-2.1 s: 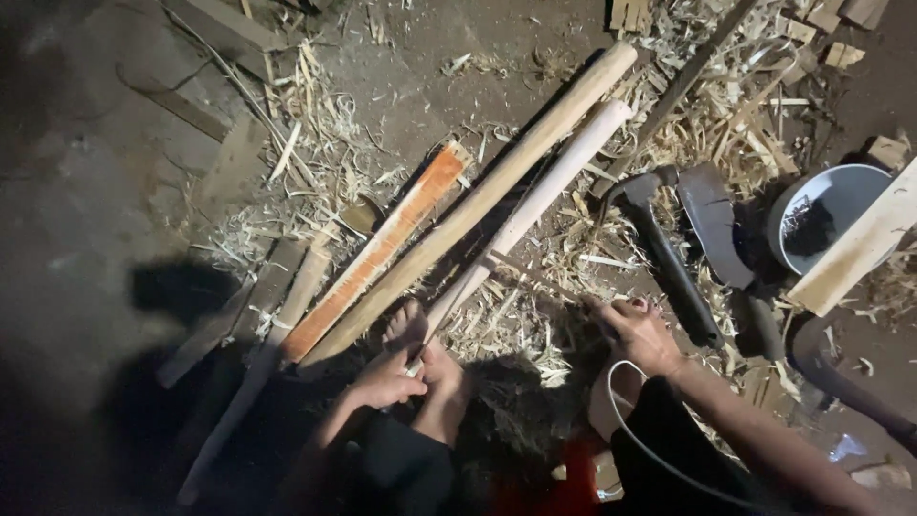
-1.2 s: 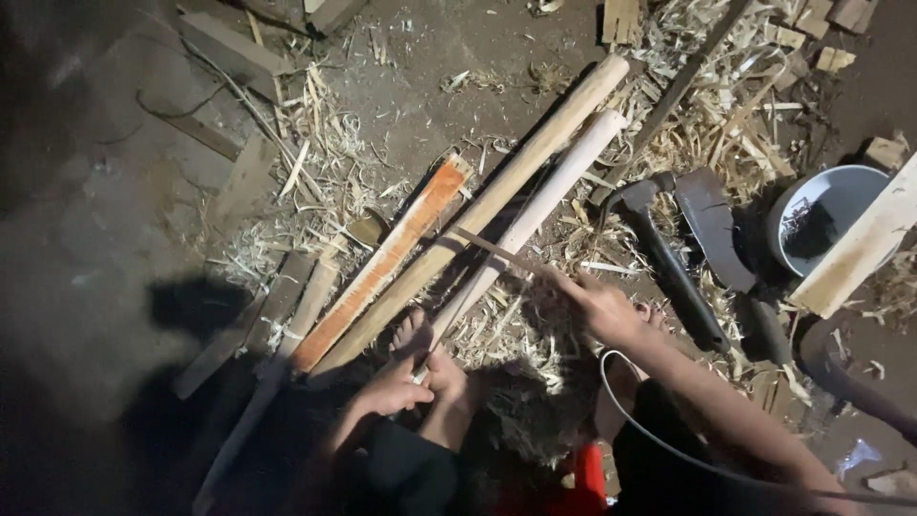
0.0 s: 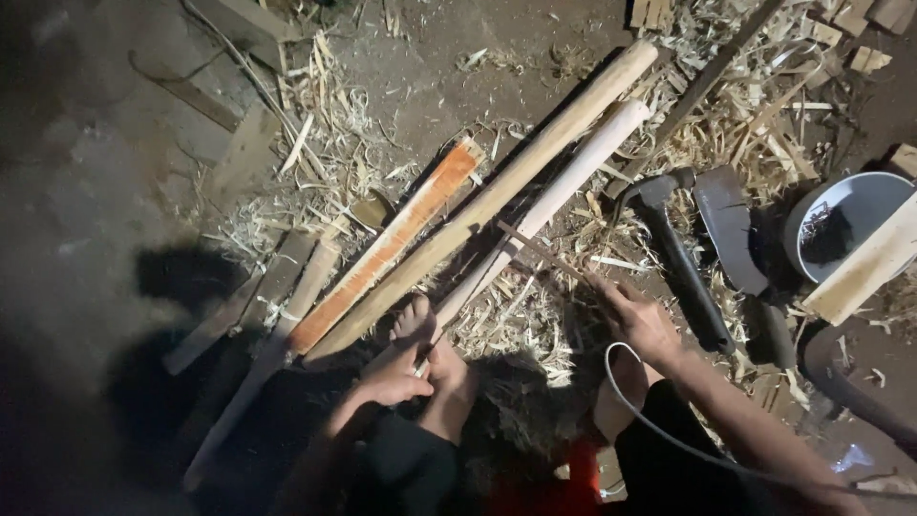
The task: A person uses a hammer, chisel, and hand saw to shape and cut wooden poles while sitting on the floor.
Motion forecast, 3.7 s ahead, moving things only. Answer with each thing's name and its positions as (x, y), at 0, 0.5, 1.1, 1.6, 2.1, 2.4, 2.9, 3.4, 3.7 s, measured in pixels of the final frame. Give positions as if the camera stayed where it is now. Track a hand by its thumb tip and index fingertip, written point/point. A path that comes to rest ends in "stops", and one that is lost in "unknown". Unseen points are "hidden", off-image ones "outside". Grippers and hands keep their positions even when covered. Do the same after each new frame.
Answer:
thin metal file: (553, 259) (559, 265) (571, 270) (556, 259) (547, 247) (537, 230) (540, 234) (560, 256) (507, 213)
left hand: (433, 391)/(436, 371) (431, 395)/(432, 373) (431, 389)/(427, 376) (429, 389)/(432, 369) (428, 388)/(432, 365) (424, 391)/(429, 360) (421, 388)/(431, 329) (439, 393)/(442, 364) (435, 392)/(438, 366)
right hand: (602, 313)/(584, 276) (609, 323)/(590, 283) (611, 320)/(602, 298) (602, 309)/(585, 277) (588, 293)/(568, 259) (584, 291)/(570, 250) (590, 300)/(575, 261) (605, 314)/(590, 277) (567, 273)/(549, 242)

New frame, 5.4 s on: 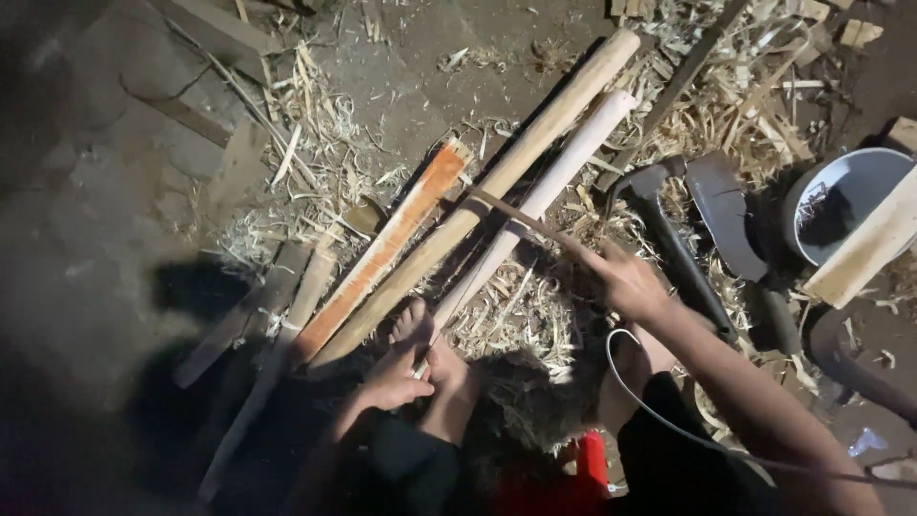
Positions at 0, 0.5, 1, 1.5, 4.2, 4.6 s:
thin metal file: (530, 222) (509, 209) (487, 190) (485, 190) (618, 216) (629, 178)
left hand: (411, 315)/(413, 299) (435, 373)/(439, 350) (433, 383)/(435, 363) (437, 387)/(442, 358) unknown
right hand: (584, 279)/(560, 236) (559, 270)/(543, 224) (553, 239)/(532, 207) (556, 248)/(530, 210) (662, 272)/(644, 230) (652, 250)/(637, 208)

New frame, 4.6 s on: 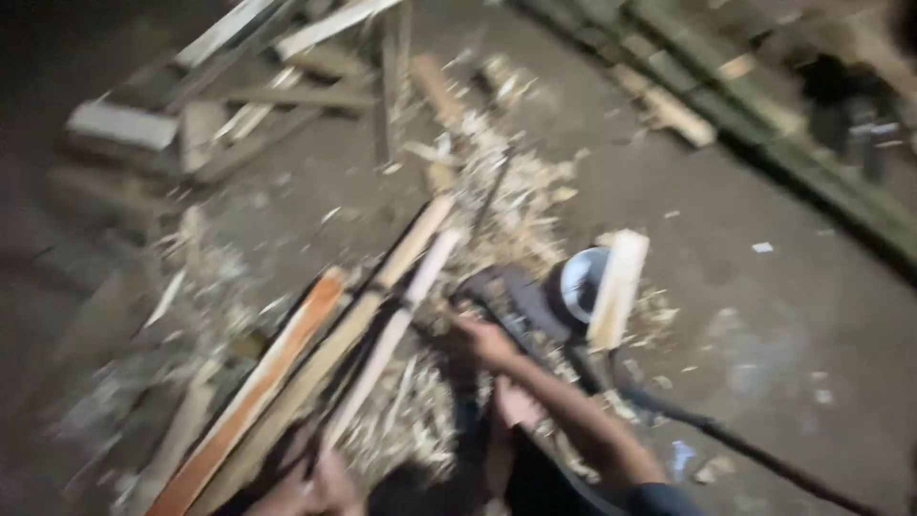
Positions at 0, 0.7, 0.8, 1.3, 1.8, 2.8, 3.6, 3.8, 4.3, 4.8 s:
thin metal file: (426, 310) (435, 324) (416, 315) (417, 328) (422, 335) (427, 343) (372, 329) (425, 348) (373, 333) (362, 345)
hand saw with dark toothed blade: hidden (348, 374) (350, 375) (346, 377) (349, 380) (344, 378) (345, 380) (342, 381) (341, 384) (344, 395)
right hand: (456, 357)/(437, 329) (471, 353)/(457, 330) (455, 352)/(439, 325) (450, 365)/(432, 335) (464, 367)/(448, 346) (468, 379)/(457, 363) (429, 371)/(410, 343) (470, 388)/(453, 362) (430, 371)/(416, 352) (421, 379)/(402, 358)

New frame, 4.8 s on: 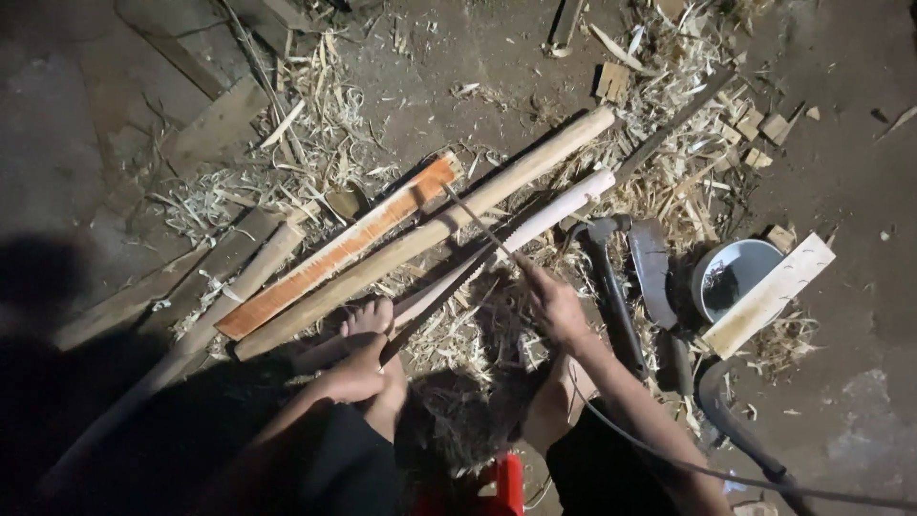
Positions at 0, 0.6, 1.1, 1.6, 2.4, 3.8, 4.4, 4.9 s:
thin metal file: (487, 231) (494, 225) (502, 232) (513, 257) (542, 278) (537, 270) (527, 269) (544, 281)
left hand: (385, 360)/(394, 328) (384, 362)/(387, 323) (392, 368)/(391, 314) (388, 362)/(388, 296) (387, 362)/(387, 324) (385, 351)/(393, 310) (394, 355)/(391, 317) (386, 351)/(392, 302)
right hand: (535, 296)/(524, 264) (539, 285)/(528, 259) (552, 306)/(544, 269) (560, 314)/(563, 297) (588, 328)/(585, 322) (575, 320)/(576, 309) (561, 309)/(564, 302) (592, 336)/(594, 325)

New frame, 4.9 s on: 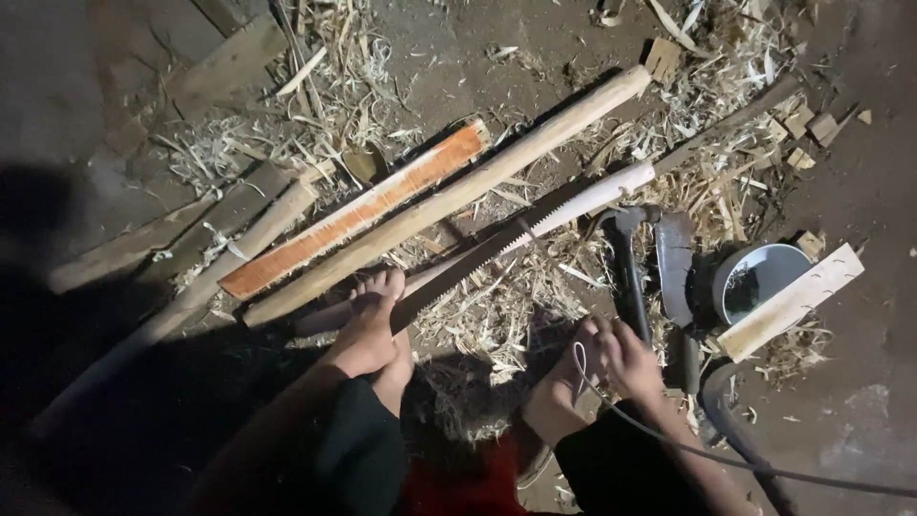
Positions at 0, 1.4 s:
thin metal file: (559, 275) (512, 239)
right hand: (603, 337)/(605, 326) (561, 301)/(563, 288)

